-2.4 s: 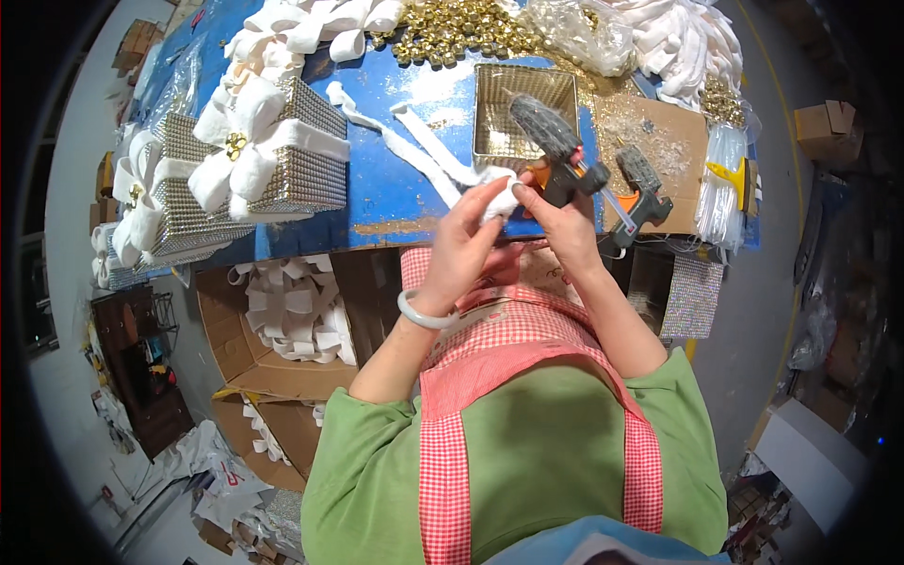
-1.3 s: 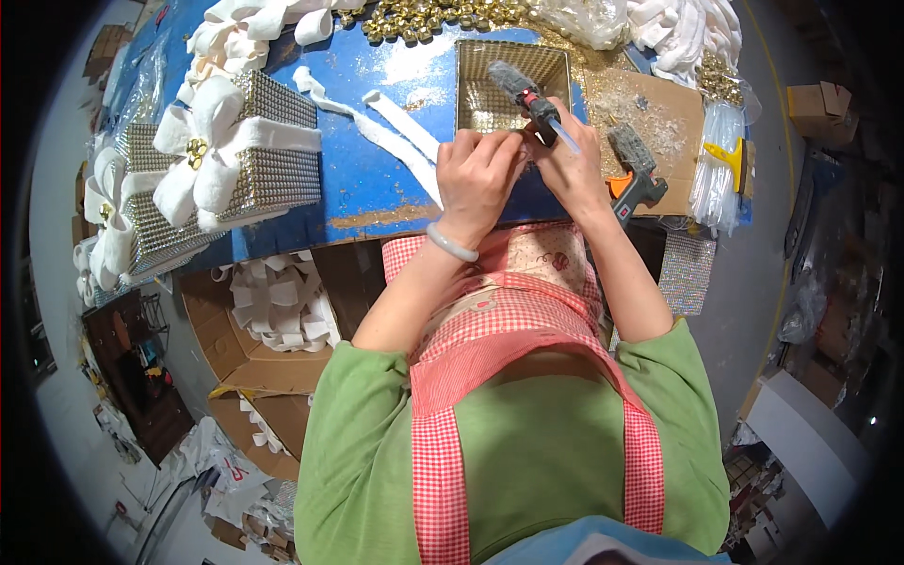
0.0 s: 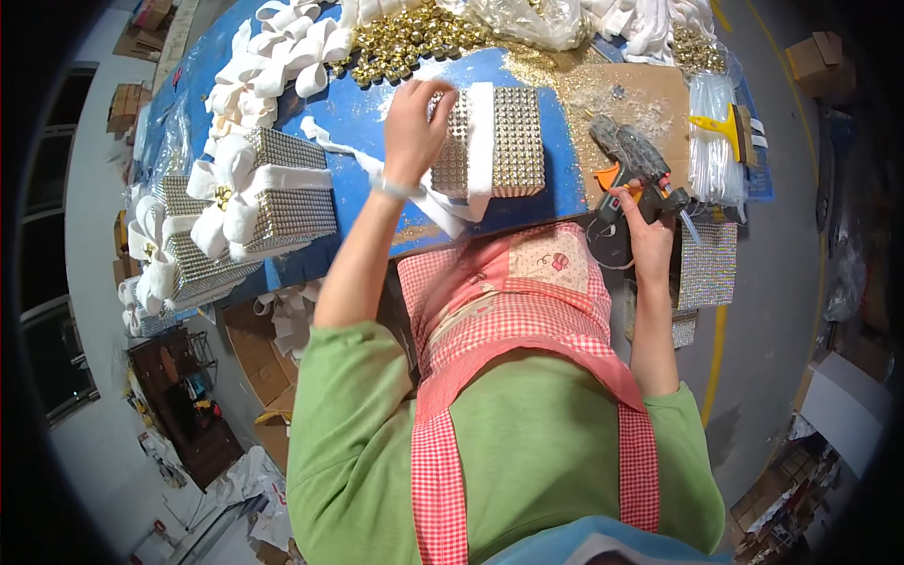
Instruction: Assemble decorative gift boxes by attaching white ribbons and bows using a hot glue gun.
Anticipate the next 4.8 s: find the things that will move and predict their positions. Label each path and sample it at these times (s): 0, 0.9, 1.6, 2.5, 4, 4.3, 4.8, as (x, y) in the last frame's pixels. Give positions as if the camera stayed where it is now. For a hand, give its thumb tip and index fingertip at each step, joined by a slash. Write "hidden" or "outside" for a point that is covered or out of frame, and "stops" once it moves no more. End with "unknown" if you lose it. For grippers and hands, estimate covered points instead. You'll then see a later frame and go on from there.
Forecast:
gold studded box: (487, 141) (482, 145) (482, 145) (482, 145) (482, 145) (484, 139) (478, 158)
white ribbon strip: (480, 148) (413, 60) outside (427, 22) (498, 160) (493, 152) (483, 159)
gray hot glue gun with red switch: (647, 167) (596, 131) (528, 59) (533, 104) (564, 152) (569, 130) (548, 93)
left hand: (463, 103)/(454, 99) (413, 60)/(437, 61) outside (396, 17)/(435, 24) (482, 232)/(480, 223) (490, 208)/(487, 194) (487, 205)/(479, 196)
right hand: (629, 194)/(634, 187) (594, 169)/(593, 149) (536, 95)/(555, 65) (536, 126)/(552, 123) (541, 186)/(568, 165) (543, 154)/(569, 144) (533, 114)/(561, 98)

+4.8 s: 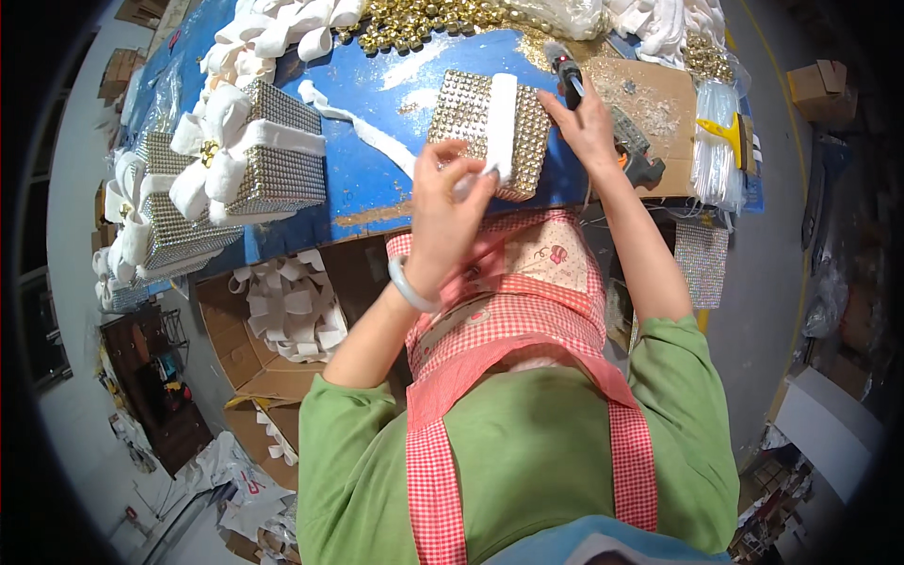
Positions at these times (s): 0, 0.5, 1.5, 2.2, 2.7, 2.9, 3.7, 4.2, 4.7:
gold studded box: (489, 133) (485, 139) (482, 93) stops
white ribbon strip: (500, 130) (484, 148) (463, 175) (482, 101) (482, 101) (479, 100) (487, 126) (489, 125) (466, 95)
gray hot glue gun with red switch: (568, 76) (506, 56) (534, 151) (548, 104) (546, 103) (550, 107) (595, 117) (628, 136) (623, 153)
left hand: (498, 179)/(490, 170) (474, 191)/(480, 198) (416, 283)/(430, 281) (445, 155)/(431, 136) (462, 162)/(457, 158) (487, 161)/(476, 159) (490, 232)/(514, 206) (518, 205)/(538, 188) (455, 93)/(478, 93)
right hand: (551, 94)/(579, 83) (513, 92)/(530, 58) (548, 169)/(554, 151) (538, 130)/(565, 108) (536, 127)/(560, 104) (539, 131)/(565, 110) (571, 141)/(604, 104) (601, 153)/(616, 144) (612, 204)/(609, 157)

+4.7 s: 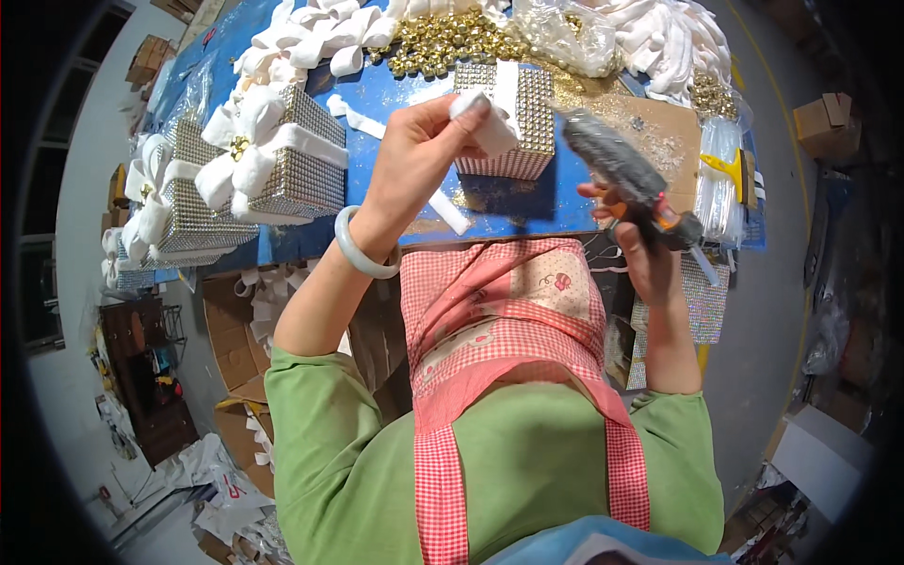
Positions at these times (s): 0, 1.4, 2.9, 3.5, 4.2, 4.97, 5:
white ribbon strip: (494, 113) (497, 98) (496, 66) (495, 72) (505, 131) (513, 116) (509, 115)
gray hot glue gun with red switch: (629, 177) (577, 176) (571, 120) (561, 135) (567, 120) (565, 125) (566, 113)
left hand: (484, 113)/(502, 115) (476, 76)/(515, 101) outside/(486, 25) (491, 15)/(490, 45) (495, 181)/(511, 198) (497, 177)/(511, 181) (494, 172)/(508, 175)
right hand: (617, 221)/(617, 181) (565, 221)/(594, 208) (571, 151)/(586, 142) (566, 156)/(572, 152) (557, 143)/(580, 130) (567, 134)/(573, 117) (566, 125)/(574, 110)

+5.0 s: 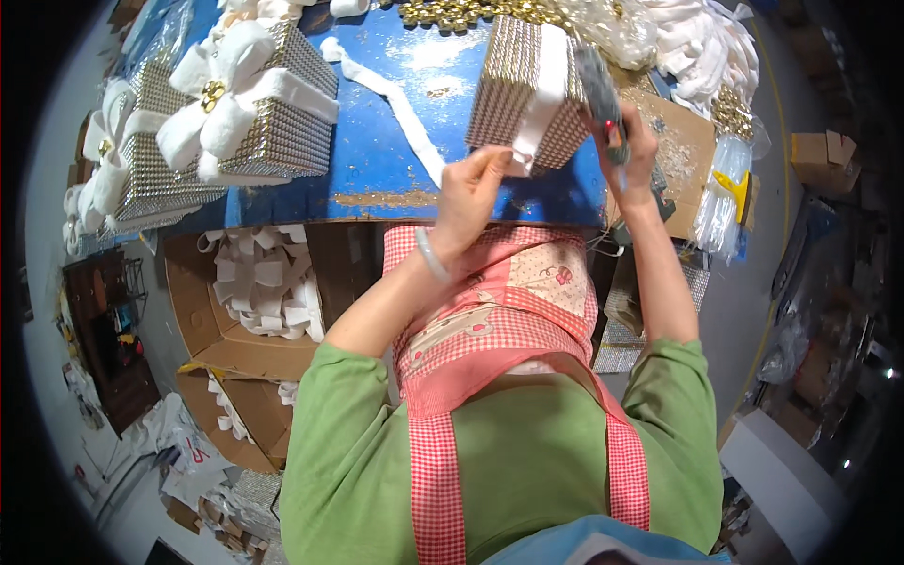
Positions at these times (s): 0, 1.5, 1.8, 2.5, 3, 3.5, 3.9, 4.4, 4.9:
gold studded box: (533, 92) (539, 107) (544, 115) (562, 113) (556, 114) (554, 112) (548, 112) (542, 116) (543, 118)
white ribbon strip: (547, 96) (546, 101) (551, 108) (564, 112) (550, 135) (566, 124) stops
gray hot glue gun with red switch: (603, 105) (618, 110) (612, 122) (596, 166) (602, 167) (633, 161) (599, 116) (539, 86) (521, 89)
left hand: (515, 155)/(527, 159) (525, 169)/(523, 179) (524, 182)/(537, 180) (514, 119)/(507, 139) (576, 92)/(586, 66) (470, 143)/(479, 144) (499, 129)/(496, 134) (508, 128)/(509, 133) (511, 135)/(513, 133)
right hand: (600, 118)/(612, 104) (616, 125)/(632, 115) (607, 135)/(627, 125) (597, 169)/(615, 158) (583, 170)/(603, 158) (615, 170)/(625, 156) (609, 144)/(603, 138) (548, 107)/(610, 119) (534, 115)/(600, 108)

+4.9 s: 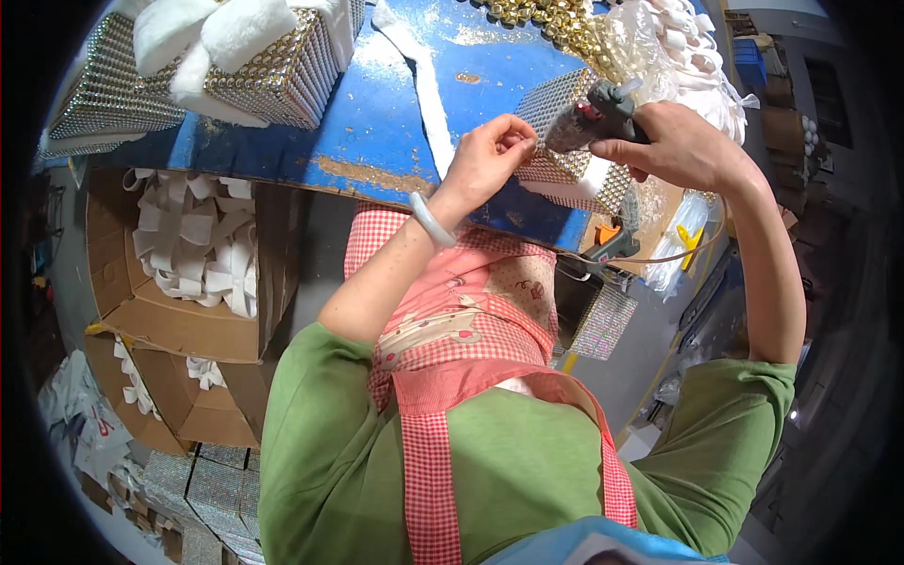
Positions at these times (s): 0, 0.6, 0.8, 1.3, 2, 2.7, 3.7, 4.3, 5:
gold studded box: (575, 141) (580, 144) (584, 142) (584, 142) (592, 125) (573, 132) stops
white ribbon strip: (428, 93) (428, 93) (428, 93) (428, 93) (428, 93) (428, 93) (424, 80) (427, 81) (424, 74)
gray hot glue gun with red switch: (593, 119) (698, 192) (668, 224) (638, 204) (653, 176) (567, 237) (541, 193) (552, 207) (547, 205)
left hand: (539, 146)/(538, 143) (539, 184)/(543, 171) (482, 181)/(482, 178) (500, 151)/(510, 120) (561, 119)/(570, 112) (493, 195)/(494, 191) (454, 186)/(462, 180) stops
right hand: (603, 151)/(652, 165) (705, 207)/(683, 203) (670, 237)/(651, 227) (620, 206)/(615, 196) (635, 172)/(637, 169) (565, 253)/(555, 251) (540, 204)/(532, 217) (553, 220)/(541, 230) (548, 220)/(539, 219)

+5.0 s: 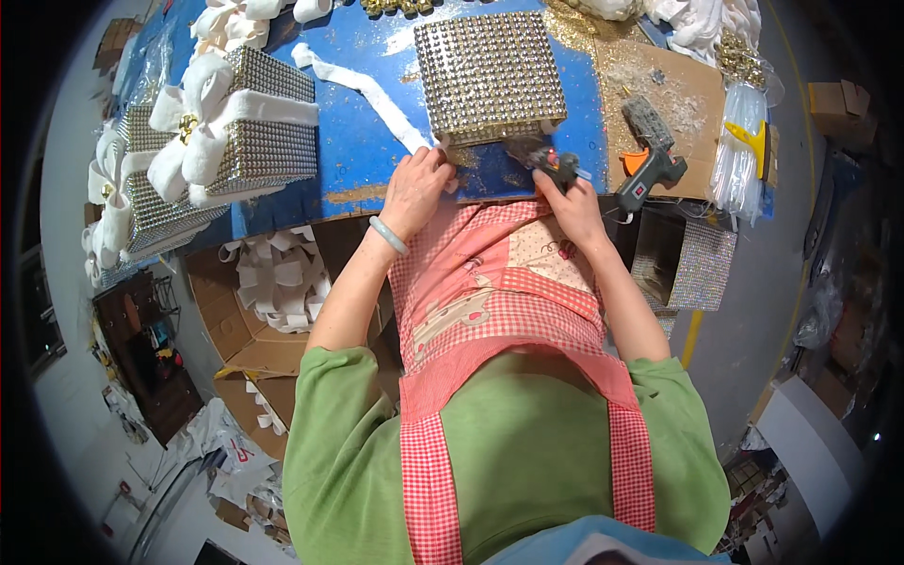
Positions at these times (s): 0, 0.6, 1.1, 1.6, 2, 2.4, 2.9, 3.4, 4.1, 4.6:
white ribbon strip: hidden hidden hidden hidden hidden hidden hidden hidden (545, 68) (423, 54)
white ribbon strip: (377, 99) (378, 109) (335, 118) (417, 191) (421, 184) (424, 185) (423, 185) (413, 181) (422, 189) (396, 179)
gray hot glue gun with red switch: (545, 160) (544, 159) (576, 166) (580, 172) (560, 177) (566, 183) (562, 183) (567, 181) (600, 41) (548, 96)
left hand: (451, 181)/(454, 175) (459, 189)/(466, 181) (350, 179)/(351, 169) (524, 185)/(525, 179) (501, 147)/(505, 139) (507, 135)/(504, 131) (498, 121)/(489, 113) (511, 168)/(507, 145) (423, 73)/(411, 80) (487, 141)/(478, 136)
right hand: (546, 174)/(548, 177) (538, 173)/(553, 182) (576, 181)/(573, 200) (560, 194)/(553, 178) (533, 198)/(543, 187) (542, 205)/(549, 195) (540, 207)/(547, 199) (543, 206)/(551, 197) (581, 57)/(577, 59) (548, 126)/(560, 107)

